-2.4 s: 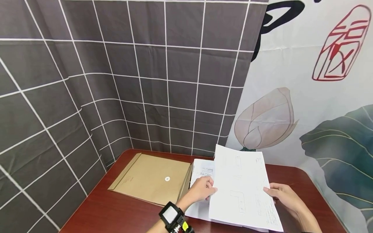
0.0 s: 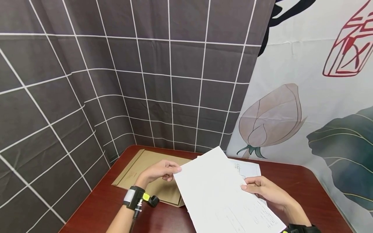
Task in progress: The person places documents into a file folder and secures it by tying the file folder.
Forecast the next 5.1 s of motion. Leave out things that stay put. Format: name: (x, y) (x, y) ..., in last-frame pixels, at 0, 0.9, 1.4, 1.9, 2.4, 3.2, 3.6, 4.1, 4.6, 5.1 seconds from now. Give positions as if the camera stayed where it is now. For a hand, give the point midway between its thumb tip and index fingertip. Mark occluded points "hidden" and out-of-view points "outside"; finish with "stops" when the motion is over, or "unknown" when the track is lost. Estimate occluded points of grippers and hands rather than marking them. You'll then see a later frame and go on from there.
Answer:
white sheet with sketches: (223, 198) (221, 198) (216, 190) (213, 179) (210, 175) (216, 177) (218, 180) (225, 181) (228, 180) (229, 181)
left hand: (182, 173) (180, 181) (176, 177) (173, 173) (172, 170) (176, 180) (178, 189) (176, 187) (185, 197) (187, 200)
right hand: (244, 191) (242, 192) (247, 189) (258, 174) (258, 171) (261, 169) (262, 168) (269, 165) (273, 166) (273, 168)

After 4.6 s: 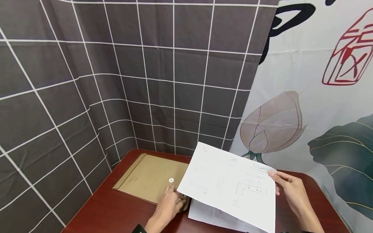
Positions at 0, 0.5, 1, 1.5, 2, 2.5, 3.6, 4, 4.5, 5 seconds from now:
white sheet with sketches: (230, 185) (230, 186) (232, 187) (236, 184) (236, 185) (230, 188) (222, 191) (220, 190) stops
right hand: (274, 171) (275, 174) (276, 176) (282, 178) (282, 181) (274, 184) (260, 185) (256, 181) stops

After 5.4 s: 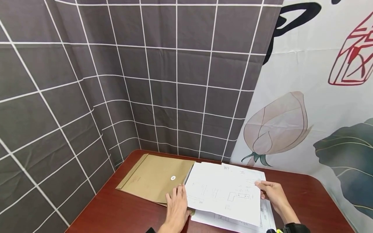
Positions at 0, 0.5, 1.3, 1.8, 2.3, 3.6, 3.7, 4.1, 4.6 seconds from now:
white sheet with sketches: (223, 192) (219, 189) (213, 187) (207, 184) (206, 183) (201, 181) (201, 181) stops
right hand: (259, 184) (257, 183) (251, 180) (245, 177) (244, 176) (238, 172) stops

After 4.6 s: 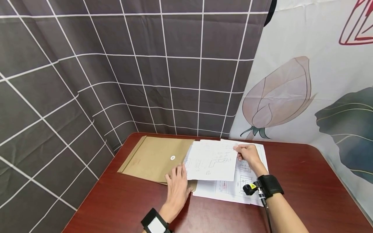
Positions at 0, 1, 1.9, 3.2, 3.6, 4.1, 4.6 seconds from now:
white sheet with sketches: (200, 159) (194, 160) (195, 161) (193, 162) stops
right hand: (238, 148) (227, 147) (218, 146) (209, 146) (207, 148) (205, 148) (203, 153)

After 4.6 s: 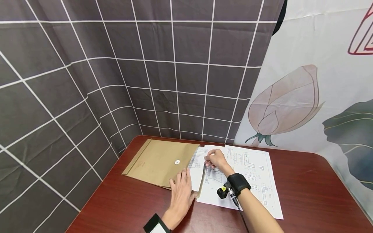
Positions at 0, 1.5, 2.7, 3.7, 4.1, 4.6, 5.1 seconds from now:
white sheet with sketches: (196, 168) (195, 167) (193, 160) (194, 159) (195, 158) hidden hidden
right hand: (208, 158) (207, 160) (196, 159) (196, 163) (197, 161) (200, 160) (229, 151)

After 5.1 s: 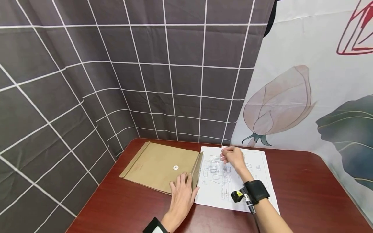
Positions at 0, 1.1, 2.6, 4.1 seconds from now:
left hand: (197, 182) (225, 174) (225, 172) (227, 165)
right hand: (225, 151) (277, 171) (272, 181) (278, 166)

